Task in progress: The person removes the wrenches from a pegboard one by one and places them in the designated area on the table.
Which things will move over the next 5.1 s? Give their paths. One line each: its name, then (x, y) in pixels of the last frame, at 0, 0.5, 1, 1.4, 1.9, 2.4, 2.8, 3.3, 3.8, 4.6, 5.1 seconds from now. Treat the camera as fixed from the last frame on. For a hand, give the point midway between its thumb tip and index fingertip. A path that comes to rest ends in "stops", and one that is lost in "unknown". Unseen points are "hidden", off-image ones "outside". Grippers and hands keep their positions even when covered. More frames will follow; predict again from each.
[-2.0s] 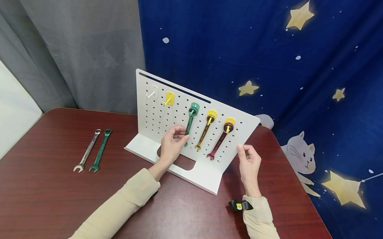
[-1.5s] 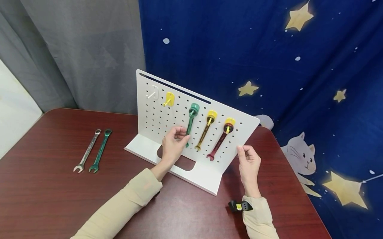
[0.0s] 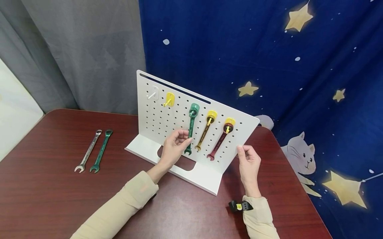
large green wrench: (191, 133) (190, 134) (187, 137) (184, 140) (182, 143) (181, 143) (181, 142) (178, 142) (167, 145) (145, 147) (133, 148)
left hand: (187, 137) (187, 139) (183, 142) (180, 145) (179, 145) (178, 146) (178, 145) (173, 146) (163, 148) (141, 149) (129, 149)

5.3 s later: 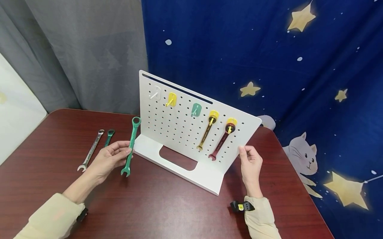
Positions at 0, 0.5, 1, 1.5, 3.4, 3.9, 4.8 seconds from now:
large green wrench: (131, 146) (123, 146) (115, 145) (106, 144) hidden (79, 148) (80, 149)
left hand: (127, 148) (119, 148) (111, 147) (101, 146) unknown

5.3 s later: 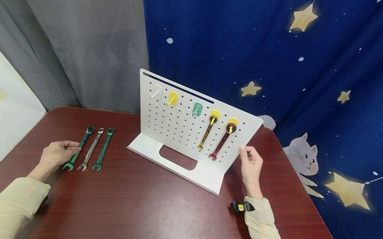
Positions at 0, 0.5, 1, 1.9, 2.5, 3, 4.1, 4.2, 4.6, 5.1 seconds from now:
left hand: (75, 147) (74, 148) (73, 148) (73, 148) (73, 148) (87, 140) (144, 148) (147, 148) (157, 149) (169, 147)

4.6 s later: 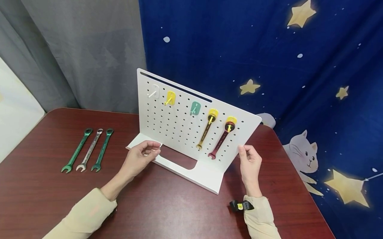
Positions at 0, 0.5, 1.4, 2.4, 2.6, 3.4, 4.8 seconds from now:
gold wrench: (205, 132) (205, 132) (205, 132) (205, 132) (206, 132) (207, 132) (205, 142)
left hand: (156, 149) (167, 147) (181, 146) (198, 137) (200, 136) (204, 135) (202, 145)

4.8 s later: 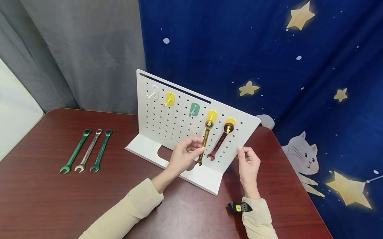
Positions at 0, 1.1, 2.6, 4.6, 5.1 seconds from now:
gold wrench: (204, 143) (199, 149) (126, 150) (66, 149) (64, 151)
left hand: (201, 147) (196, 151) (124, 149) (64, 147) (62, 149)

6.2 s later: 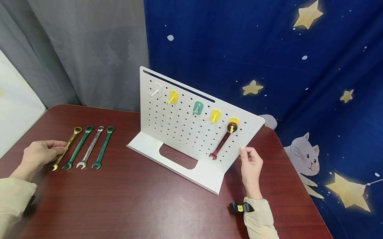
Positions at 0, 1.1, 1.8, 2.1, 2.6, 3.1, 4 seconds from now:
left hand: (61, 148) (59, 141) (105, 133) (130, 136) (162, 144) (188, 150) (211, 148)

